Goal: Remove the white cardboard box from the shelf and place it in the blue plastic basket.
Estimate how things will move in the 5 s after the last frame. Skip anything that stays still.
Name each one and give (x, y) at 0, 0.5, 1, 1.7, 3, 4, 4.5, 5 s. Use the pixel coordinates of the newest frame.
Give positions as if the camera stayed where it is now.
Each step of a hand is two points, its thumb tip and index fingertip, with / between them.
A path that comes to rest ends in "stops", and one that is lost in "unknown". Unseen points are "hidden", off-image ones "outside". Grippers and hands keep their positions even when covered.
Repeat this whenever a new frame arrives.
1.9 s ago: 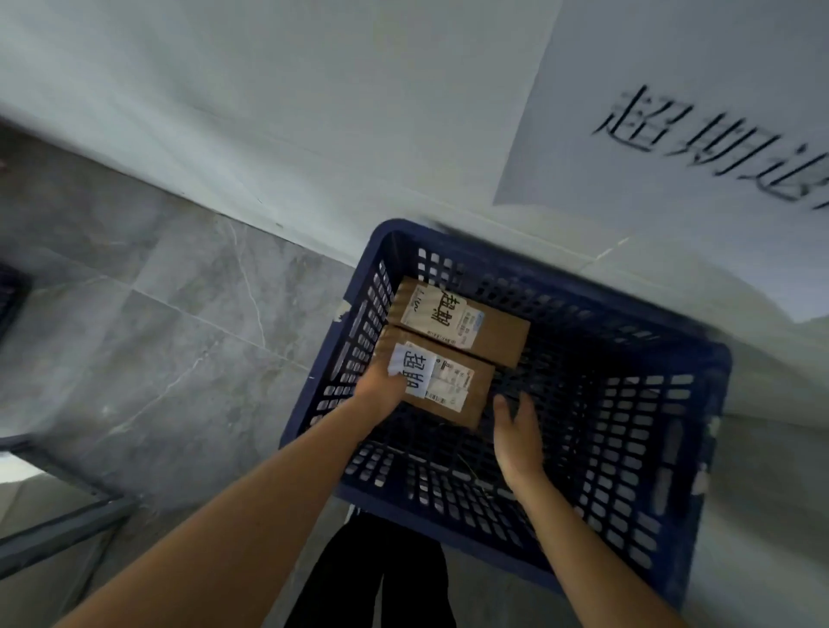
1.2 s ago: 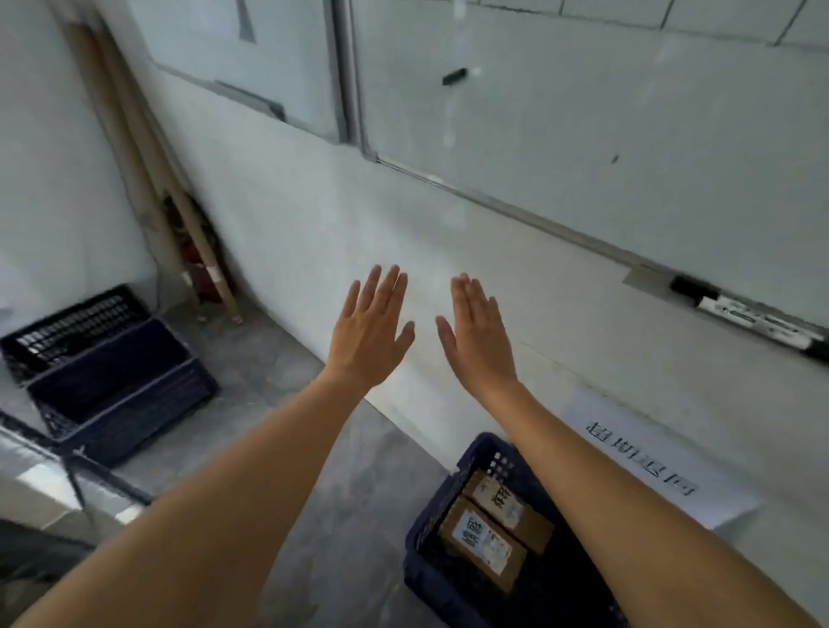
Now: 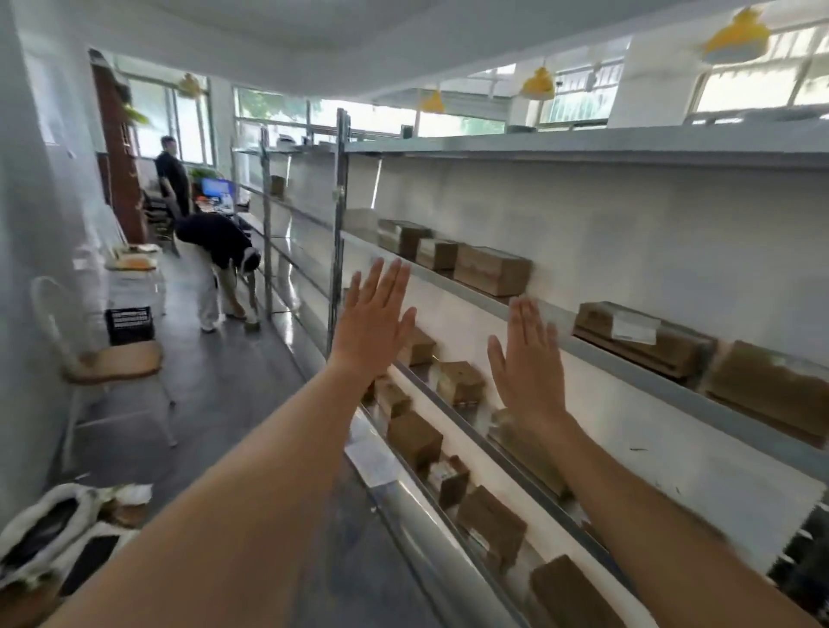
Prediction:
taped brown box with blue-and-white label: hidden (354, 302) (354, 302) (354, 302) (354, 302) (349, 293) (347, 283) (350, 283)
left hand: (412, 306)/(401, 265) (351, 281)/(339, 251) (328, 246)/(314, 221) (307, 228)/(297, 210) (341, 265)/(342, 258) (343, 276)/(343, 278) (344, 261)/(346, 272) (340, 266)/(344, 276)
right hand: (490, 335)/(514, 299) (418, 291)/(435, 264) (361, 249)/(378, 226) (334, 236)/(344, 219) (357, 277)/(371, 275) (355, 281)/(363, 290) (350, 273)/(353, 280) (354, 270)/(356, 283)

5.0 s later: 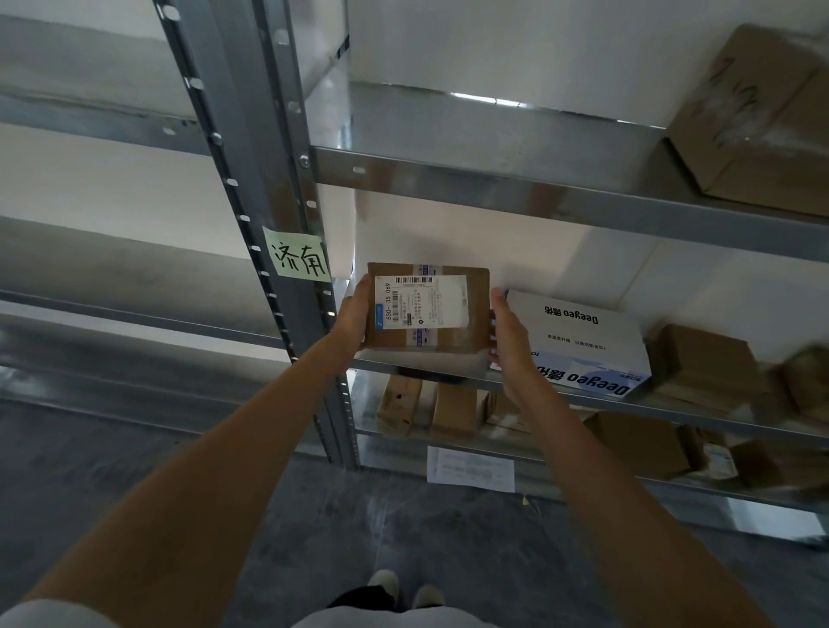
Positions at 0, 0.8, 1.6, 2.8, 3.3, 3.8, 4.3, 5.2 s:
taped brown box with blue-and-white label: (427, 308) (417, 326) (398, 319) stops
white Deeyeo cardboard box: (576, 343) (576, 343) (562, 339) (576, 348) (575, 353) (586, 343) (600, 369) (572, 330)
left hand: (369, 279)/(389, 297) (374, 309)/(379, 318) (501, 318)/(484, 294) (523, 312)/(531, 314) (548, 326)/(516, 345) (553, 364)/(553, 378) (580, 299)/(531, 291) (523, 329)/(517, 334)
right hand: (494, 285)/(477, 308) (462, 330)/(448, 330) (619, 345)/(634, 345) (660, 339)/(659, 334) (665, 321)/(661, 300) (649, 353)/(663, 351) (663, 393)/(639, 362) (660, 345)/(654, 333)

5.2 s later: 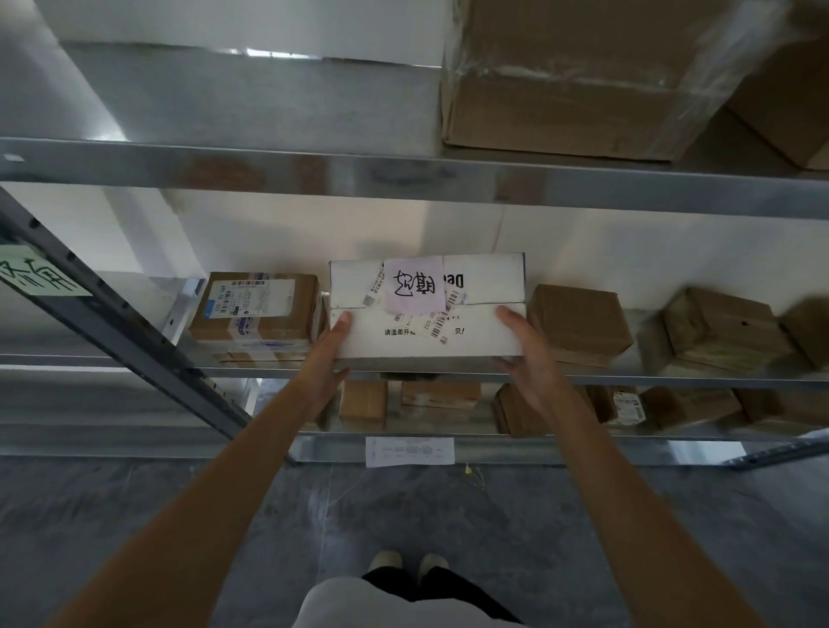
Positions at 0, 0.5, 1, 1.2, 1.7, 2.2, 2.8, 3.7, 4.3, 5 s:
white Deeyeo cardboard box: (427, 307) (458, 309) (694, 402) outside outside outside outside outside outside outside
left hand: (351, 316)/(357, 321) (372, 302)/(386, 301) (597, 348)/(599, 339) (725, 402)/(732, 397) outside outside outside outside outside outside
right hand: (494, 315)/(499, 301) (531, 324)/(533, 316) (777, 465)/(779, 453) outside outside outside outside outside outside outside

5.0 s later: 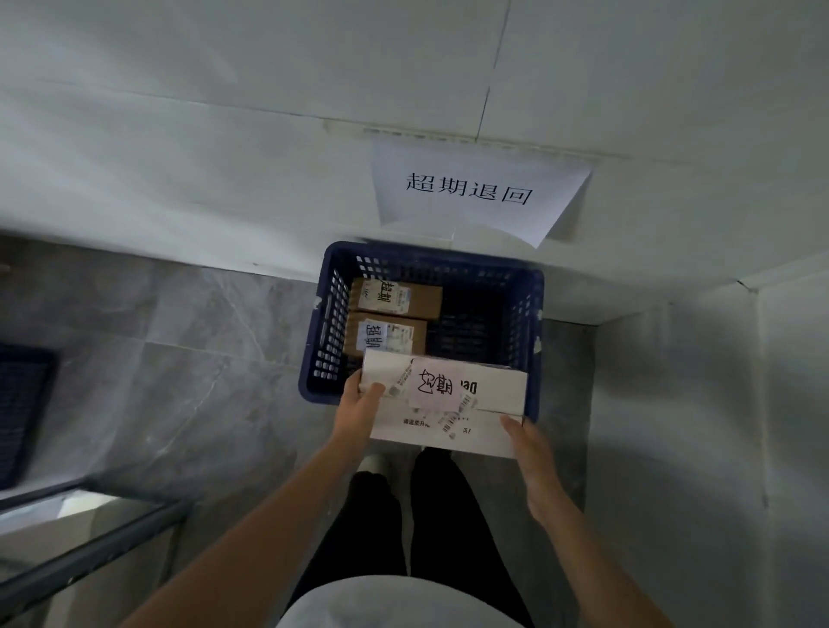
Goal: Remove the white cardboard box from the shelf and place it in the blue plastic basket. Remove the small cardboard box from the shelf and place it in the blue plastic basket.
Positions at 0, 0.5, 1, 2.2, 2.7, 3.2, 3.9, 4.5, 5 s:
white Deeyeo cardboard box: (443, 403) (434, 391) (448, 350) (400, 294) (398, 292) (376, 306) (376, 306) hidden hidden
left hand: (378, 387)/(366, 374) (369, 383)/(364, 374) (391, 335)/(390, 328) (356, 286)/(352, 279) (371, 283)/(353, 265) (313, 255)/(279, 218) outside unknown
right hand: (501, 419)/(497, 408) (487, 395)/(485, 389) (497, 372)/(510, 370) (443, 305)/(442, 307) (439, 287)/(455, 283) (336, 246)/(341, 208) outside unknown

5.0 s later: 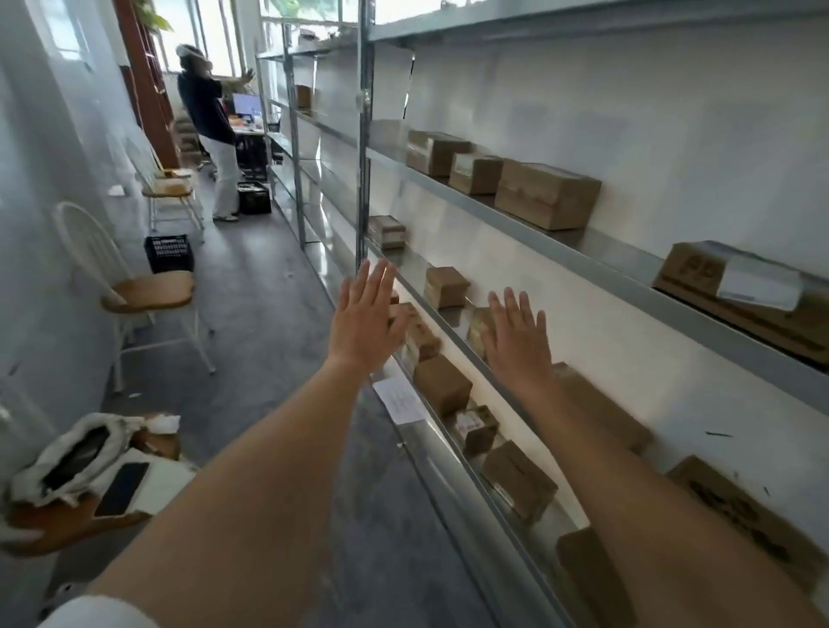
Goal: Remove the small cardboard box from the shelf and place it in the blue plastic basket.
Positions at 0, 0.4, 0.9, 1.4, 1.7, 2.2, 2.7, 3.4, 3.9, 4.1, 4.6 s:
small brown box marked 7786: (446, 286) (446, 286) (446, 286) (446, 286) (446, 286) (445, 285) (446, 278) (446, 268) (438, 283) stops
left hand: (404, 304)/(388, 263) (387, 260)/(376, 227) (399, 241)/(396, 219) (422, 238)/(426, 220) (435, 247)/(446, 234) (439, 263)/(434, 274) (437, 254)/(438, 264) (436, 253)/(436, 261) (429, 268)/(432, 275) (429, 268)/(430, 274) (475, 275)/(486, 267)
right hand: (484, 323)/(494, 293) (443, 282)/(455, 259) (436, 255)/(450, 240) (454, 254)/(468, 240) (464, 260)/(480, 250) (459, 272)/(463, 293) (462, 269)/(463, 284) (456, 266)/(452, 274) (440, 282)/(440, 295) (441, 283)/(443, 296) (494, 297)/(509, 300)

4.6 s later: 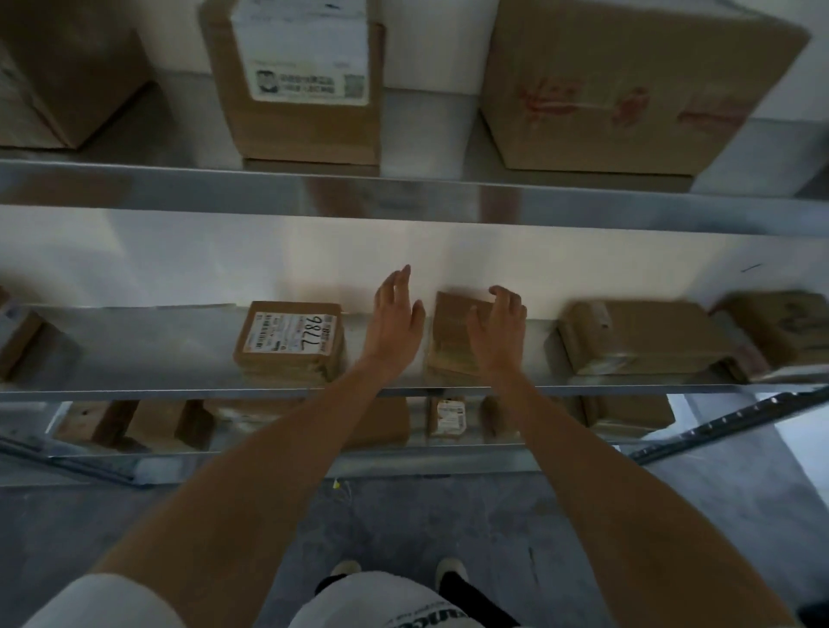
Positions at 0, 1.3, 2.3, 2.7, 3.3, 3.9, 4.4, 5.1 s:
small brown box with pink note: (459, 333) (496, 312) (502, 348) (503, 355) (469, 301) (524, 321) (662, 394) outside
left hand: (418, 298)/(405, 266) (447, 305)/(447, 303) (480, 309)/(449, 330) (500, 344)/(476, 329) (456, 314)/(441, 312) (498, 324)/(491, 294) (651, 375)/(630, 347) outside
right hand: (475, 306)/(490, 290) (544, 302)/(530, 311) (525, 327)/(519, 321) (508, 318)/(513, 293) (517, 298)/(511, 292) (581, 317)/(556, 315) (727, 424)/(682, 409) outside

